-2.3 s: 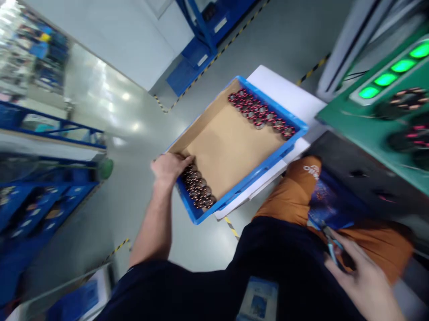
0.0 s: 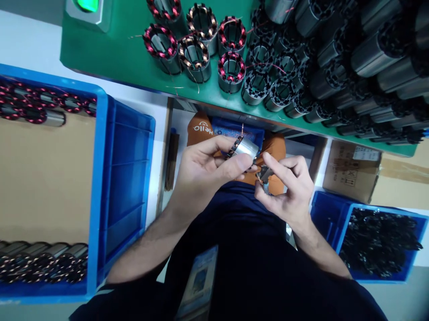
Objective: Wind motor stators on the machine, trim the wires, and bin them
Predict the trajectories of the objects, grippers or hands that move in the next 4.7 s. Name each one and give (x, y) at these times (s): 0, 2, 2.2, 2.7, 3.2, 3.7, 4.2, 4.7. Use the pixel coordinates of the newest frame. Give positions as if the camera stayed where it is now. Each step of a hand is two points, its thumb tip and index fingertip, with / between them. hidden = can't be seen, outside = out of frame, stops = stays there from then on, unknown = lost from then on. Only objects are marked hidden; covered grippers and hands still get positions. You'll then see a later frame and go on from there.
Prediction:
blue-handled wire cutters: (264, 178) (238, 171) (236, 167) (260, 175) (270, 180) (269, 181) (265, 178) (267, 178)
copper-wound stator: (244, 152) outside hidden hidden hidden hidden hidden hidden
red-wound stator: (163, 48) (163, 48) (163, 48) (143, 31) (238, 168) (238, 174) (245, 153) (253, 153)
left hand: (260, 156)/(245, 157) outside outside (171, 64)/(165, 65) (271, 181)/(246, 178) (273, 187)/(246, 184) (258, 157)/(243, 162) (273, 157)/(251, 163)
right hand: (261, 179)/(259, 154) (234, 183)/(230, 164) (233, 175)/(226, 155) (255, 180)/(249, 160) (261, 190)/(256, 157) (264, 191)/(250, 164) (260, 180)/(256, 152) (261, 178)/(258, 153)

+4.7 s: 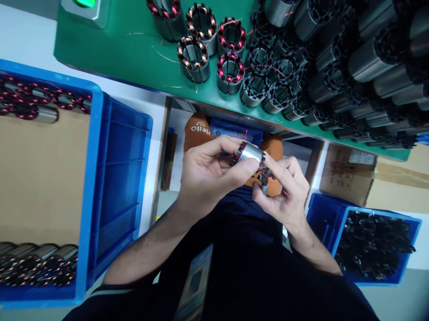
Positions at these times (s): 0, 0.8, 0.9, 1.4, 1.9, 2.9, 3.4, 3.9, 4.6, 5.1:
blue-handled wire cutters: (264, 180) (251, 169) (248, 170) (240, 174) (234, 179) (264, 174) (266, 183) (262, 171) (270, 168) (254, 166)
red-wound stator: (250, 155) (162, 150) (88, 148) (50, 119) (65, 117) (65, 117) (65, 117) (65, 117) (65, 117) hidden
red-wound stator: (166, 15) (166, 15) (166, 15) (166, 15) (166, 15) (232, 162) (235, 175) (236, 144) (252, 150) (1, 110)
left hand: (270, 159)/(248, 165) (165, 153)/(168, 156) (98, 157)/(95, 153) (72, 120)/(59, 117) (150, 22)/outside (258, 165)/(238, 164) (258, 188)/(256, 187) (244, 145)/(234, 151) (269, 153)/(253, 155) (42, 130)/(12, 119)
right hand: (259, 180)/(256, 154) (244, 181)/(242, 159) (241, 183)/(238, 160) (235, 187)/(233, 164) (232, 185)/(221, 165) (255, 185)/(252, 150) (255, 189)/(246, 162) (255, 174)/(252, 147) (257, 171)/(260, 141) (250, 174)/(247, 151)

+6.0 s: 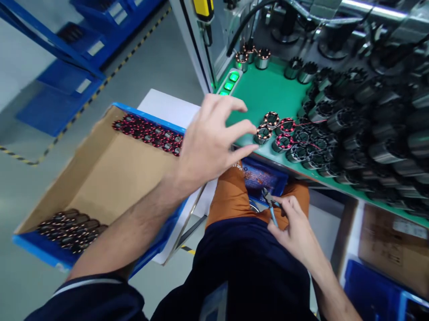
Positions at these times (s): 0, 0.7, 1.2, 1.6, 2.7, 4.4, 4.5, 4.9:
blue-handled wire cutters: (271, 205) (306, 219) (304, 220) (298, 213) (306, 214) hidden hidden (269, 210)
copper-wound stator: (263, 134) (286, 196) (283, 203) (289, 191) (295, 191) (61, 208) (61, 208) hidden
left hand: (255, 147)/(250, 136) (301, 208)/(293, 203) (301, 219)/(294, 211) (299, 193)/(280, 195) (316, 195)/(292, 199) (75, 201)/(69, 205) (74, 202)/(68, 207) (133, 159)/(113, 143)
right hand: (273, 217)/(268, 198) (299, 228)/(297, 198) (300, 228)/(287, 202) (293, 215)/(293, 191) (295, 211)/(303, 190) unknown

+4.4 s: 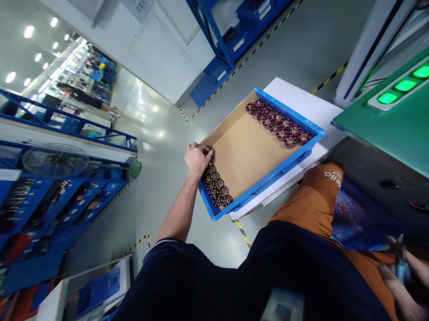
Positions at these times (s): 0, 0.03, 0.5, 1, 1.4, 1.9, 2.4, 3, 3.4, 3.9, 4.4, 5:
blue-handled wire cutters: hidden hidden (391, 264) outside outside outside outside outside outside hidden hidden (414, 294)
copper-wound stator: outside outside outside outside outside outside outside outside outside (224, 156) (212, 157) hidden
left hand: (212, 151)/(209, 152) (212, 151)/(208, 152) (273, 137)/(263, 120) outside outside outside outside outside outside (233, 158)/(227, 159) (221, 158)/(213, 151) outside

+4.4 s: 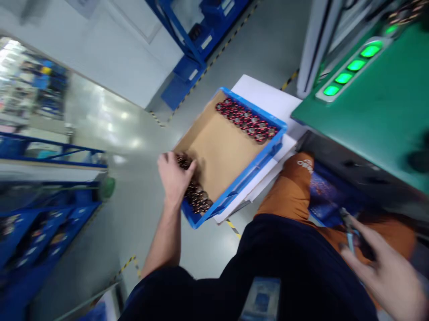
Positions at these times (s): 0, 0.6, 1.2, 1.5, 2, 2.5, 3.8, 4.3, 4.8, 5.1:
blue-handled wire cutters: hidden (369, 255) outside outside (428, 280) (425, 271) (388, 245) (372, 244) (371, 250) (396, 267)
red-wound stator: hidden outside (415, 241) (408, 245) (412, 248) outside (252, 145) (254, 148) (261, 147) (261, 147)
red-wound stator: outside outside outside outside outside outside outside outside outside (427, 130)
left hand: (195, 162)/(184, 156) (428, 174)/outside outside/(425, 255) outside/(419, 259) outside/(422, 262) outside/(422, 244) (255, 155)/(252, 150) (260, 152)/(255, 147) outside outside

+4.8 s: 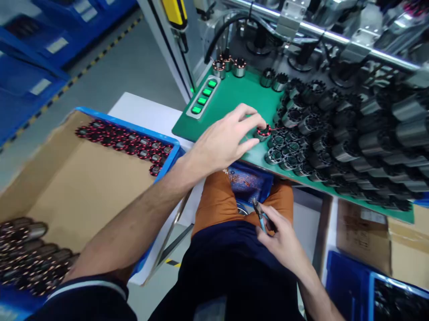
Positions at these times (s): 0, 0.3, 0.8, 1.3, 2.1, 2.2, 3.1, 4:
blue-handled wire cutters: (261, 217) (274, 220) (280, 219) (283, 221) (278, 213) (279, 213) (274, 207) (261, 205)
red-wound stator: (263, 133) (251, 131) (256, 202) (260, 206) (269, 193) (272, 193) (260, 186) (140, 174)
left hand: (255, 143)/(261, 131) (260, 146)/(258, 144) (271, 210)/(271, 207) (276, 218)/(276, 210) (282, 192)/(274, 196) (285, 194)/(276, 196) (273, 188)/(263, 191) (146, 174)/(145, 171)
right hand: (257, 224)/(251, 204) (270, 226)/(264, 202) (272, 228)/(270, 195) (274, 229)/(270, 198) (275, 213)/(277, 191) (276, 212)/(281, 190) (268, 214)/(264, 190) (256, 215)/(257, 198)

